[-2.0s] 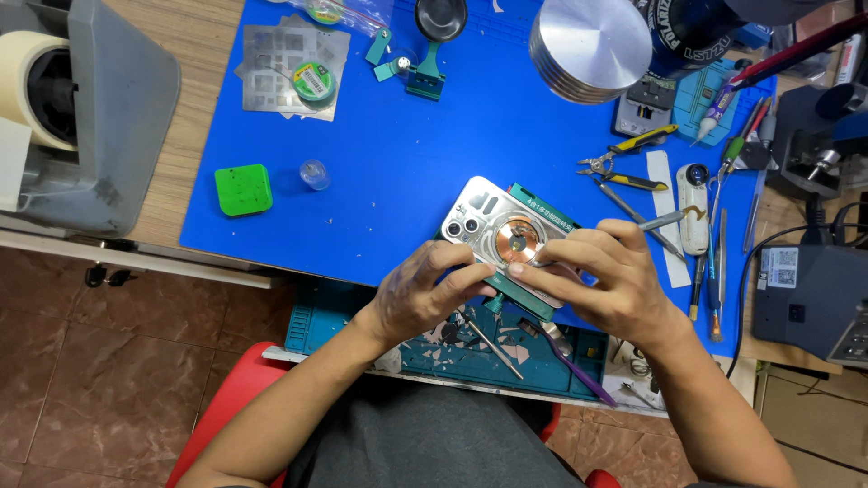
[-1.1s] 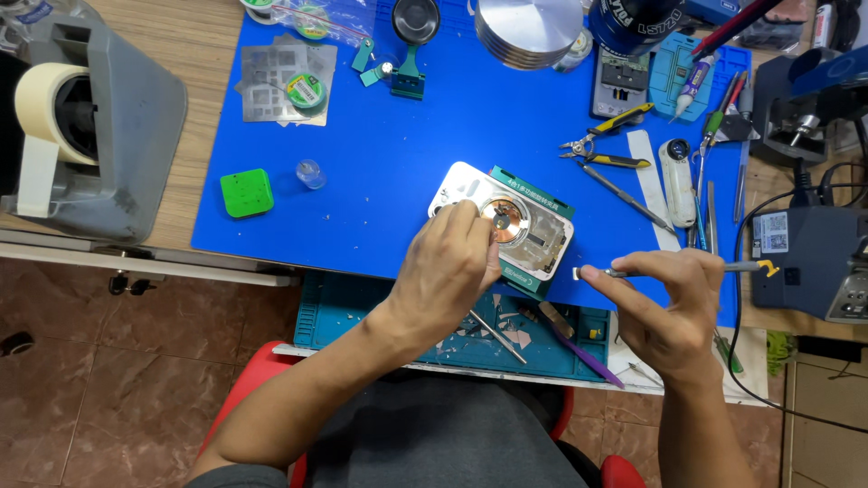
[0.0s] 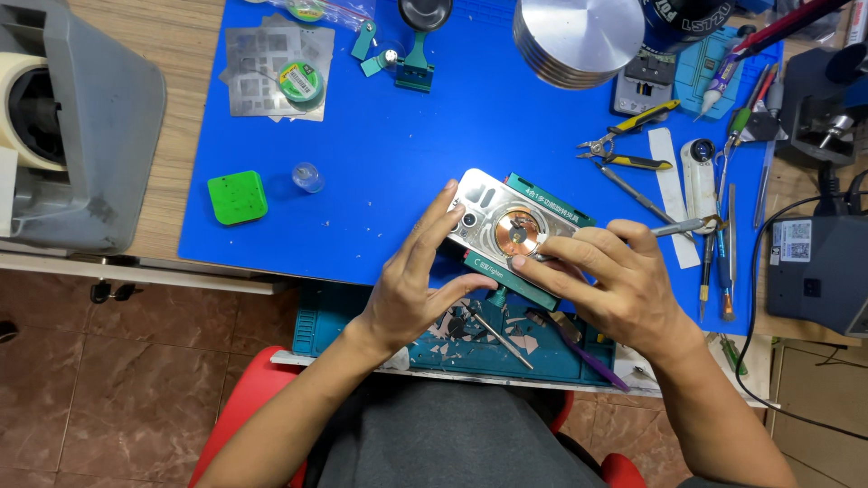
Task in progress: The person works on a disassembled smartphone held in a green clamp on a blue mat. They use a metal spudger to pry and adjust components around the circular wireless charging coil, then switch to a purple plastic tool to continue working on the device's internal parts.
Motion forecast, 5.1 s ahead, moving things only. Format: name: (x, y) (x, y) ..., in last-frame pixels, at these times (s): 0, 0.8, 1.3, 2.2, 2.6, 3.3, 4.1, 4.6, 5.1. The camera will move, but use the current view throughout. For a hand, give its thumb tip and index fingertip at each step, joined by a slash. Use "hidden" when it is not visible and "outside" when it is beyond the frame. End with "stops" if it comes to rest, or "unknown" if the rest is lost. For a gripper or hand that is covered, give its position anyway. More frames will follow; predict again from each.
flat-bladed metal spudger: (640, 236) (633, 231) (634, 227) (633, 222) (632, 220) (620, 212) (611, 207) (604, 204) (715, 292)
left hand: (494, 286)/(461, 211) (493, 286)/(449, 214) (495, 288)/(450, 216) (493, 287)/(448, 217) (496, 287)/(448, 215) (494, 288)/(445, 216) (494, 289)/(446, 217) (493, 283)/(456, 217) (465, 256)/(479, 242)
right hand: (539, 258)/(517, 258) (544, 253)/(514, 256) (539, 253)/(512, 255) (539, 246)/(510, 253) (541, 247)/(513, 255) (519, 251)/(498, 250) (510, 251)/(486, 244) (501, 239)/(485, 244) (663, 284)/(667, 263)

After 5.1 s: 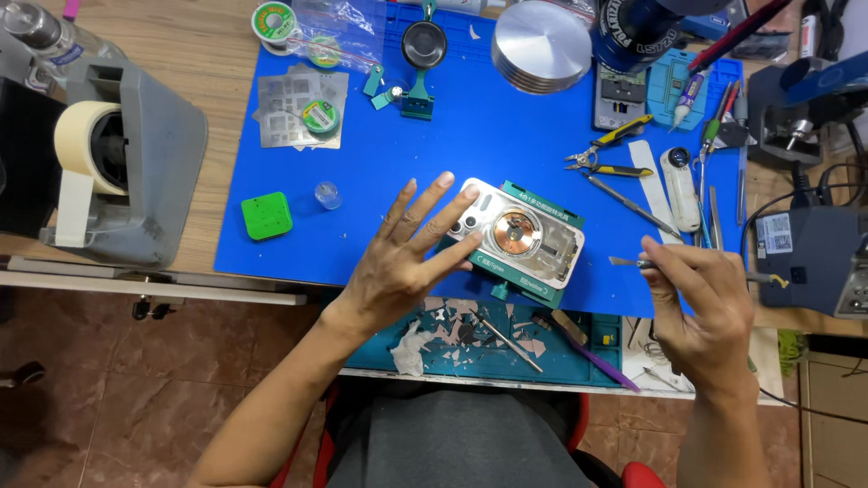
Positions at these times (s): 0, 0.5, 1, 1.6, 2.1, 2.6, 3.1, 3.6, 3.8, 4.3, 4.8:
flat-bladed metal spudger: (698, 271) (680, 275) (661, 282) stops
purple plastic brush: (594, 359) (594, 359) (594, 359) (594, 359) (594, 359) (594, 359) (594, 359) (594, 359) (600, 382) (594, 377) (594, 328)
crumpled white tissue: (411, 348) (411, 348) (411, 348) (411, 348) (411, 348) (411, 348) (411, 348) (411, 348) (411, 348) (377, 335) hidden
left hand: (471, 252)/(482, 235) (418, 249)/(422, 219) (461, 234)/(472, 215) (400, 238)/(411, 215) (407, 258)/(390, 277) (429, 230)/(417, 191) (373, 339)/(381, 317) (408, 403)/(412, 380) (419, 391)/(406, 358) (387, 333)/(388, 309) (425, 306)/(425, 274)
right hand: (651, 267)/(650, 245) (639, 264)/(631, 246) (533, 251)/(533, 249) (498, 240)/(514, 241) (577, 362)/(561, 335) (579, 299)/(608, 244) (757, 262)/(752, 257) (722, 297)/(716, 287) (601, 383)/(602, 367) (598, 364)/(604, 358) (605, 308)/(599, 291)

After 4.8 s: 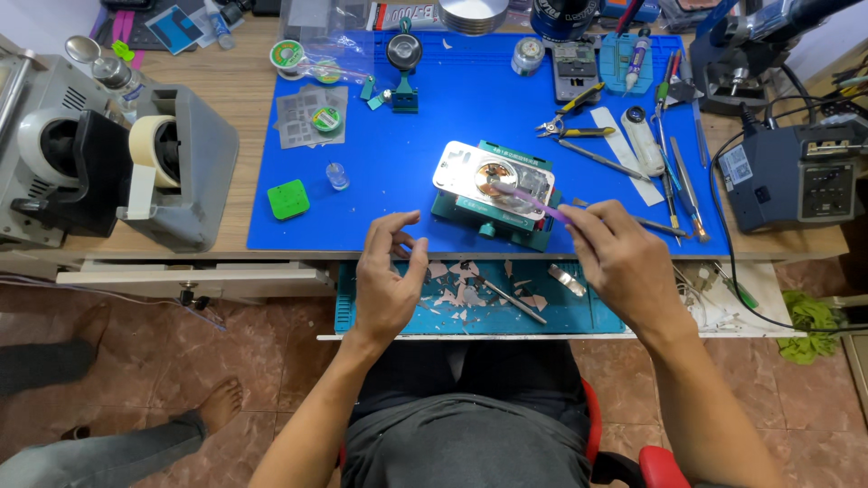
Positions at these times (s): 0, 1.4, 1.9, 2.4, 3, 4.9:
purple plastic brush: (545, 209) (667, 275) (647, 264) (614, 229) (540, 191) hidden
white handheld device with round lens: (643, 141) (643, 141) (645, 153) (688, 111) (453, 126) outside
left hand: (419, 241)/(415, 214) (646, 167)/(668, 158) (629, 156)/(659, 149) (667, 143)/(686, 113) (439, 164)/(421, 128) (36, 89)/outside
right hand: (570, 223)/(562, 209) (640, 299)/(631, 287) (635, 291)/(626, 274) (605, 266)/(594, 240) (554, 223)/(540, 211) unknown

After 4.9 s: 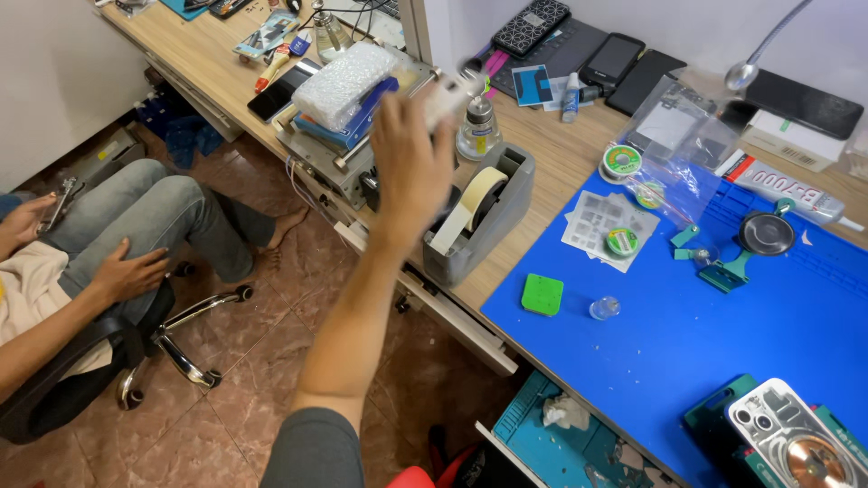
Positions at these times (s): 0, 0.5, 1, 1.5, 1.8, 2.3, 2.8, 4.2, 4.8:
white handheld device with round lens: (445, 98) (345, 57) (395, 61) hidden hidden hidden hidden hidden hidden
disassembled smartphone: (800, 447) (800, 447) (800, 447) (800, 468) (807, 484) (795, 472) (791, 474) (790, 474) (780, 467)
green phone clamp: (726, 441) (726, 441) (726, 441) outside outside outside outside outside outside
left hand: (454, 125)/(435, 93) (348, 70)/(323, 51) (434, 104)/(431, 83) outside/(770, 370) outside/(787, 389) outside/(776, 387) outside/(767, 379) outside/(764, 380) outside/(760, 378)

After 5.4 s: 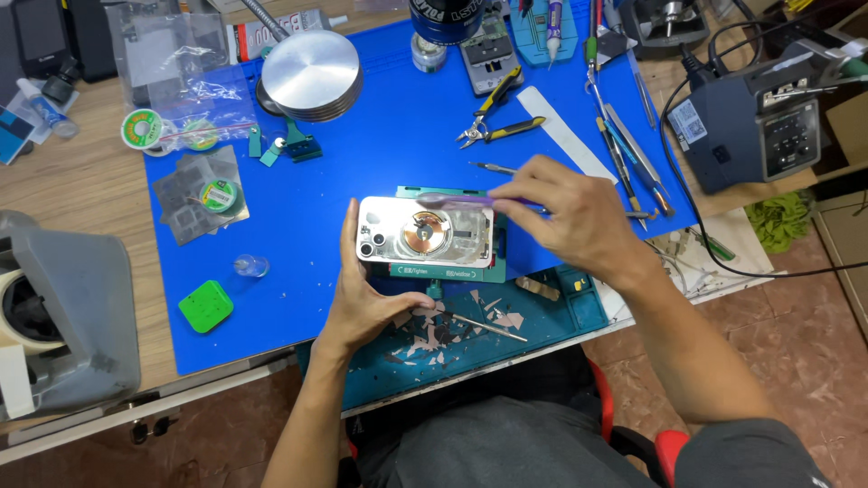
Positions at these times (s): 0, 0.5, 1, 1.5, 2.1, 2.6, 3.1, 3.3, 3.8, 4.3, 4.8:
purple plastic brush: (477, 199) (528, 253) (499, 305) (462, 280) (414, 275) (374, 307) (387, 239) (402, 210) (403, 225) (421, 202) (564, 205)
left hand: (435, 307)/(346, 199) (437, 308)/(344, 199) (411, 294)/(370, 189) (400, 290)/(376, 189) (397, 293)/(373, 188) (396, 293)/(369, 188) (396, 295)/(367, 187) (395, 292)/(366, 189) (393, 292)/(362, 185) (396, 290)/(371, 192) (402, 291)/(370, 186)
right hand: (503, 199)/(503, 199) (545, 273)/(541, 271) (530, 293)/(524, 286) (487, 291)/(482, 285) (445, 283)/(441, 281) (422, 281)/(420, 277) (416, 250)/(418, 242) (424, 223)/(427, 218) (423, 207)/(427, 201) (448, 195)/(449, 194) (569, 217)/(566, 212)

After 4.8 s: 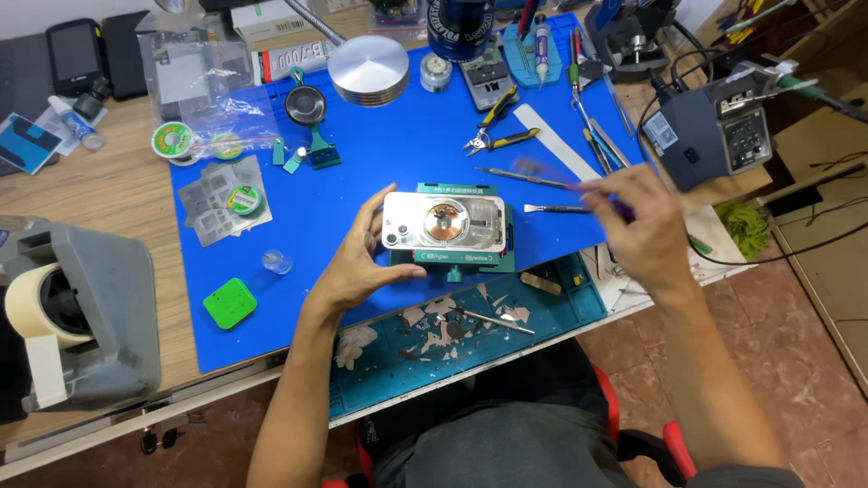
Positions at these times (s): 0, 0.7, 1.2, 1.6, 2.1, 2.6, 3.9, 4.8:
flat-bladed metal spudger: (567, 209) (567, 209) (588, 204) (578, 203) (567, 208) stops
purple plastic brush: (570, 187) (549, 248) (580, 278) stops
metal craft knife: (522, 176) (522, 176) (522, 176) (522, 176) (532, 168) (649, 151) (516, 264) (514, 266)
right hand: (572, 203)/(569, 198) (546, 275)/(537, 274) (597, 221)/(590, 216) (562, 206)/(563, 203) (536, 174)/(537, 165) (617, 183)/(608, 148) (503, 229)/(503, 229) (501, 233)/(502, 225)

